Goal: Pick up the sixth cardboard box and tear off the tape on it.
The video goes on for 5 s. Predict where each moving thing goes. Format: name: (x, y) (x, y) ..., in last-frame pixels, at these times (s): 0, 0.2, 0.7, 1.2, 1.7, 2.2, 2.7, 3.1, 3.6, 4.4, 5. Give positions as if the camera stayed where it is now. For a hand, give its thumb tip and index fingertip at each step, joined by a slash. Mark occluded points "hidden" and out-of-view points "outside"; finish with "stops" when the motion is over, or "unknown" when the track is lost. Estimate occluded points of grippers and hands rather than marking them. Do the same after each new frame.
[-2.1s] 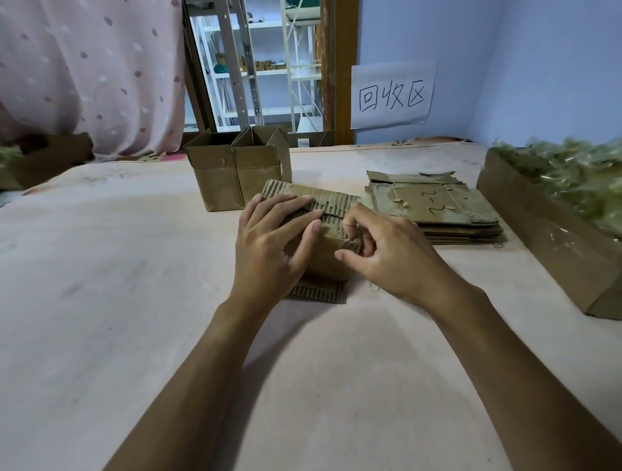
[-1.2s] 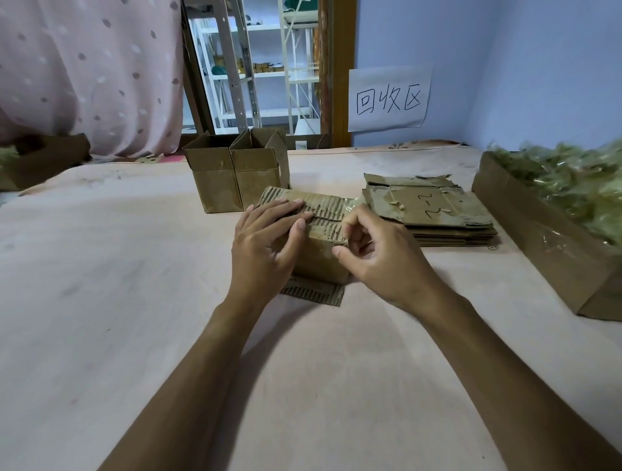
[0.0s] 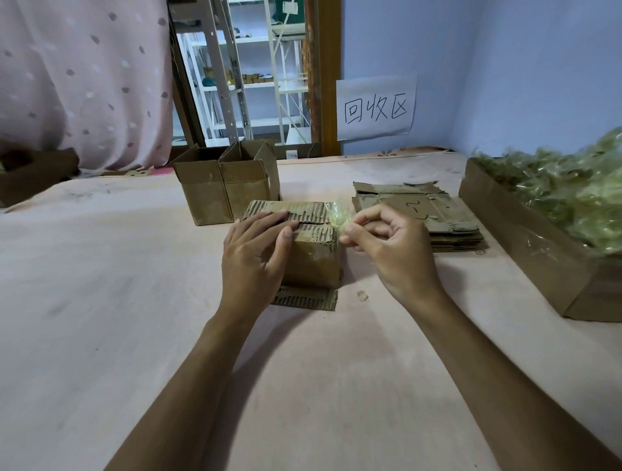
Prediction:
crumpled strip of yellowish clear tape: (337, 217) (336, 217) (346, 221) (340, 217) (334, 220) (337, 220) (341, 226) (332, 240) (328, 244) (335, 234) (330, 239)
left hand: (285, 227)/(294, 219) (281, 226)/(292, 218) (288, 228)/(298, 223) (290, 229)/(300, 225) (286, 229)/(294, 224) (306, 240)/(299, 226) (330, 248)/(299, 231) (296, 251)/(296, 221) (276, 247)/(299, 221) (295, 244)/(301, 221) (293, 242)/(290, 224)
right hand: (347, 227)/(351, 228) (348, 229)/(349, 226) (363, 223)/(369, 221) (352, 223)/(357, 226) (343, 235)/(337, 226) (338, 228)/(343, 233) (347, 229)/(345, 239) (342, 244)/(334, 253) (339, 245)/(351, 229) (336, 240)/(335, 227) (343, 235)/(330, 233)

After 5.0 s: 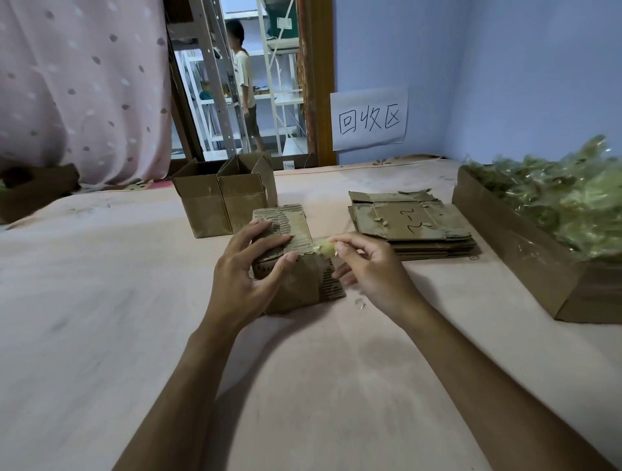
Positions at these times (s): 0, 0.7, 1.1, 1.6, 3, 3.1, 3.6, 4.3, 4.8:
small cardboard box with torn flaps: (290, 261) (289, 259) (293, 260) (292, 264) (305, 265) (305, 265) (348, 297) (534, 361) (542, 347)
crumpled strip of yellowish clear tape: (327, 249) (325, 245) (327, 249) (331, 250) (334, 255) (335, 255) (389, 293) outside outside
left hand: (290, 253)/(287, 236) (292, 254)/(289, 237) (295, 255)/(294, 238) (281, 249)/(289, 239) (306, 261)/(297, 244) (309, 266)/(297, 245) (356, 307)/(331, 268) (553, 368)/(504, 310) (570, 361)/(512, 313)
right hand: (339, 245)/(326, 243) (330, 243)/(328, 256) (323, 247)/(329, 256) (345, 244)/(328, 247) (325, 262)/(328, 253) (328, 259)/(328, 255) (375, 287)/(370, 278) outside outside

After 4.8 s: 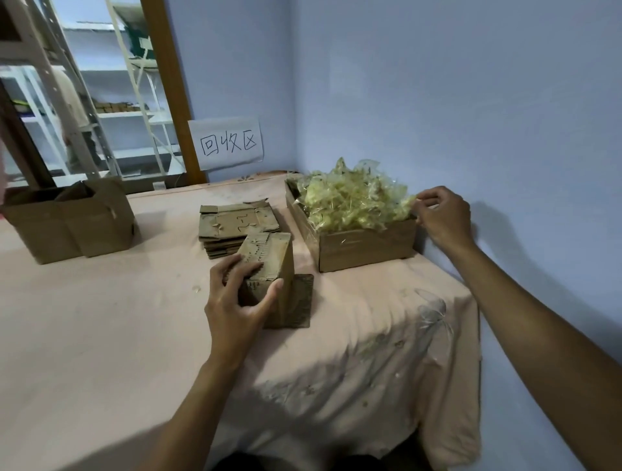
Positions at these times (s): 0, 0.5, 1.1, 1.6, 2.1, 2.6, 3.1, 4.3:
small cardboard box with torn flaps: (269, 281) (269, 278) (269, 279) (264, 280) (211, 303) (129, 303) (130, 300) (108, 311)
crumpled strip of yellowish clear tape: (408, 205) (401, 211) (401, 213) (398, 213) hidden hidden hidden hidden
left hand: (276, 284)/(259, 266) (273, 284)/(258, 268) (273, 284)/(257, 267) (269, 288)/(252, 267) (182, 310)/(182, 279) (77, 305)/(101, 276) (81, 291)/(88, 271) (21, 305)/(70, 280)
right hand: (413, 205)/(415, 202) (402, 216)/(402, 214) (408, 214)/(415, 211) (330, 236)/(331, 233) (243, 270)/(251, 247) (162, 273)/(164, 275) (166, 266)/(173, 259) (154, 281)/(146, 291)

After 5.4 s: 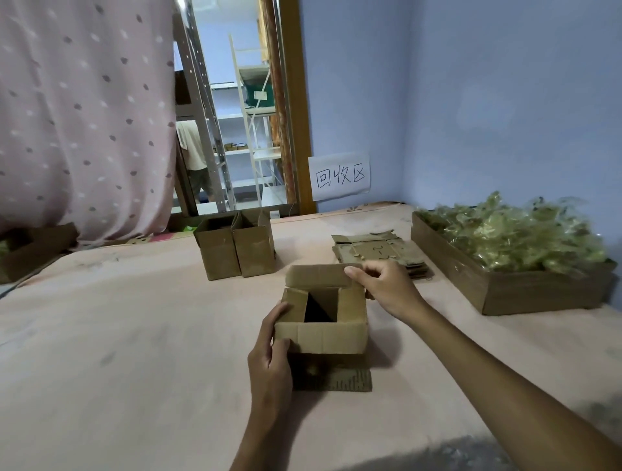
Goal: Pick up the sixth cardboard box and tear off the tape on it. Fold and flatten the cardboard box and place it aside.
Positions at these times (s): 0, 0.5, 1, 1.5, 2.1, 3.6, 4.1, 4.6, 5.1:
small cardboard box with torn flaps: (324, 328) (325, 333) (328, 333) (334, 340) (339, 342) (336, 401) (340, 404) (333, 392) (337, 388)
left hand: (285, 333)/(290, 306) (286, 333)/(292, 305) (283, 343)/(287, 309) (302, 341)/(267, 310) (307, 330)/(279, 300) (319, 443)/(299, 399) (303, 416)/(294, 389) (333, 452)/(317, 399) (347, 451)/(323, 391)
right hand: (346, 267)/(352, 282) (336, 291)/(349, 288) (335, 304)/(352, 297) (377, 325)/(355, 292) (387, 336)/(360, 291) (350, 383)/(343, 356) (343, 369)/(340, 347) (365, 398)/(376, 379) (378, 436)/(364, 370)

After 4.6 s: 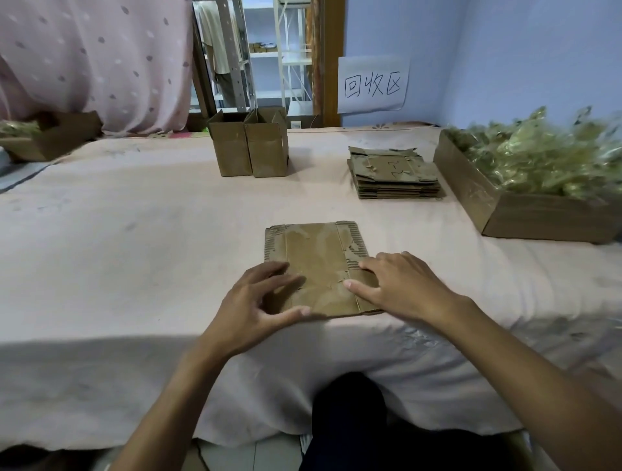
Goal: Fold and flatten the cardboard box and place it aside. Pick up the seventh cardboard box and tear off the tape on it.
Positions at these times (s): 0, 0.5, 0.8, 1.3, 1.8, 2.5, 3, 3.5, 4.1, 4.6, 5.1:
small cardboard box with torn flaps: (317, 269) (319, 265) (320, 258) (320, 254) (369, 171) (389, 166) (388, 169) (388, 166) (393, 163) stops
left hand: (308, 310)/(303, 275) (319, 311)/(310, 271) (318, 299)/(310, 267) (316, 284)/(309, 263) (354, 186)/(351, 176) (380, 165)/(379, 169) (380, 173)/(380, 167) (380, 173)/(378, 168) (315, 176)/(306, 164) (218, 178)/(215, 163) (214, 140)/(206, 120)
right hand: (345, 280)/(360, 271) (348, 304)/(351, 262) (353, 271)/(349, 259) (353, 267)/(353, 247) (406, 174)/(401, 163) (418, 173)/(420, 162) (409, 173)/(407, 168) (404, 171)/(406, 169) (401, 170)/(410, 162) (324, 165)/(346, 140) (262, 145)/(280, 115)

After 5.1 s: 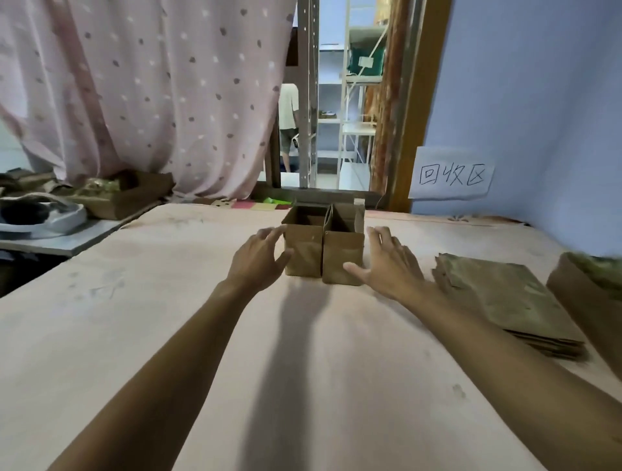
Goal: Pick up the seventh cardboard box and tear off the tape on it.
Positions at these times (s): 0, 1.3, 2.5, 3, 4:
open narrow cardboard box: (304, 243) (310, 227) (315, 228) (334, 271) (362, 440)
open narrow cardboard box with raised flap: (344, 245) (357, 230) (379, 219) (409, 268) outside
left hand: (290, 249)/(283, 224) (330, 212)/(299, 192) (330, 231)/(302, 198) (359, 286)/(318, 234) outside/(321, 377)
right hand: (346, 262)/(368, 227) (345, 227)/(367, 202) (381, 238)/(407, 197) (417, 298)/(444, 239) outside

